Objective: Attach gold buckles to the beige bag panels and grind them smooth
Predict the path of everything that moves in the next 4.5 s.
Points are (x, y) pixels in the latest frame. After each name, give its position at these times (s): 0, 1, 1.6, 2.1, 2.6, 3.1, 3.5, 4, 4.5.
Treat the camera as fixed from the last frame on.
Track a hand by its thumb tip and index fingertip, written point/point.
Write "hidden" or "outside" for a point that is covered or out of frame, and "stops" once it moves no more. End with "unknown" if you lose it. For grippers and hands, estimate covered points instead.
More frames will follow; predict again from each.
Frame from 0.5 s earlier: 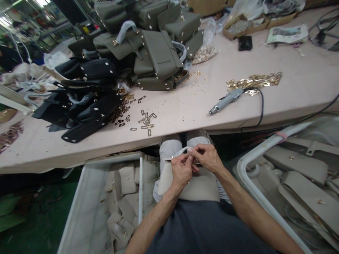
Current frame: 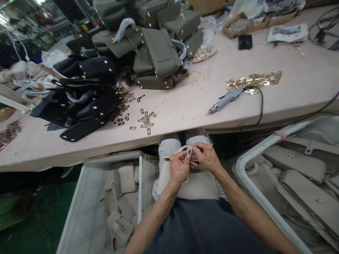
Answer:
beige handbag: (191, 181) (191, 181) (191, 180) (189, 180) (181, 181) (174, 184) (176, 184) (180, 182) (184, 178)
rectangular buckle backing plate: (149, 131) (149, 131) (149, 131) (149, 131) (149, 131) (148, 132) (148, 130) (153, 130) (182, 144)
left hand: (195, 153)/(195, 152) (193, 153)/(193, 151) (193, 152)/(193, 153) (189, 151)/(190, 151) (183, 150)/(185, 153) (178, 153)/(179, 153) (179, 153)/(181, 152) (180, 149)/(182, 152) (184, 146)/(185, 147)
right hand: (193, 147)/(191, 150) (191, 150)/(191, 151) (189, 149)/(189, 150) (188, 147)/(185, 146) (164, 133)/(163, 131) (145, 136)/(143, 130) (145, 136)/(146, 131) (150, 131)/(151, 130) (183, 146)/(182, 143)

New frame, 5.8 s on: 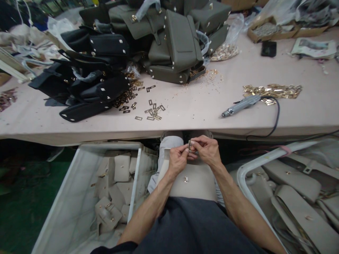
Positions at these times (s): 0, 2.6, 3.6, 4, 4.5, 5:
grey corded rotary tool: (241, 106) (241, 106) (248, 104) (234, 99) (224, 93) (223, 92)
right hand: (192, 141)/(191, 141) (192, 147)/(188, 148) (244, 98)/(247, 98) (234, 90)/(238, 91) (223, 85)/(228, 87) unknown

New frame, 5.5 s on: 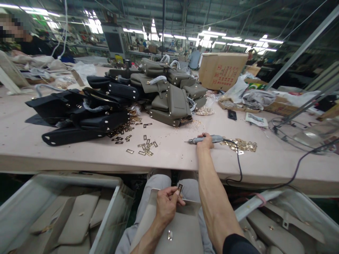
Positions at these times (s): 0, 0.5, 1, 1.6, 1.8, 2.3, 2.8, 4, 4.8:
beige handbag: (174, 230) (174, 232) (176, 239) (176, 236) stops
grey corded rotary tool: (206, 140) (206, 140) (220, 161) (210, 179) (208, 179) (201, 181) (197, 179) (218, 184) hidden
right hand: (205, 134)/(208, 137) (204, 134)/(208, 137) (214, 150)/(218, 153) (201, 169)/(204, 169) (198, 169)/(201, 170) (185, 178)/(189, 176) (182, 176)/(186, 175) (206, 174)/(209, 173) unknown

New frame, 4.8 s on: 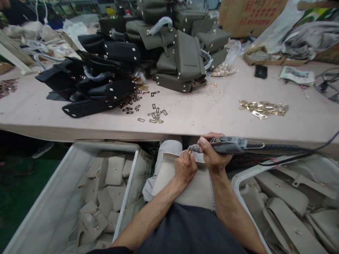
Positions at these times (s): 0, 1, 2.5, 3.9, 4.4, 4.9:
beige handbag: (185, 183) (189, 163) (188, 164) (190, 168) stops
grey corded rotary tool: hidden (218, 113) (210, 110) (227, 113) (227, 116) (224, 116)
rectangular buckle backing plate: (190, 150) (189, 133) stops
left hand: (191, 154)/(193, 156) (191, 136)/(190, 139) (190, 136)/(190, 139) (192, 134)/(196, 140) (191, 135)/(193, 139) (191, 134)/(193, 139)

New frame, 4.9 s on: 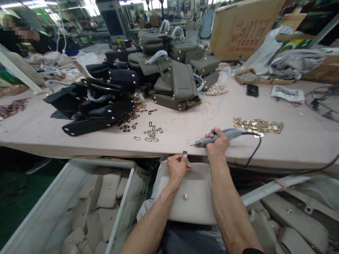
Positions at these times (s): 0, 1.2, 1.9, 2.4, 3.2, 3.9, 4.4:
beige handbag: (186, 193) (187, 194) (187, 194) (188, 195) (189, 200) stops
right hand: (216, 128)/(218, 131) (218, 129)/(221, 133) (218, 128)/(221, 133) (218, 129)/(220, 132) (219, 130)/(221, 133) (207, 131)/(210, 133) (203, 132)/(206, 133)

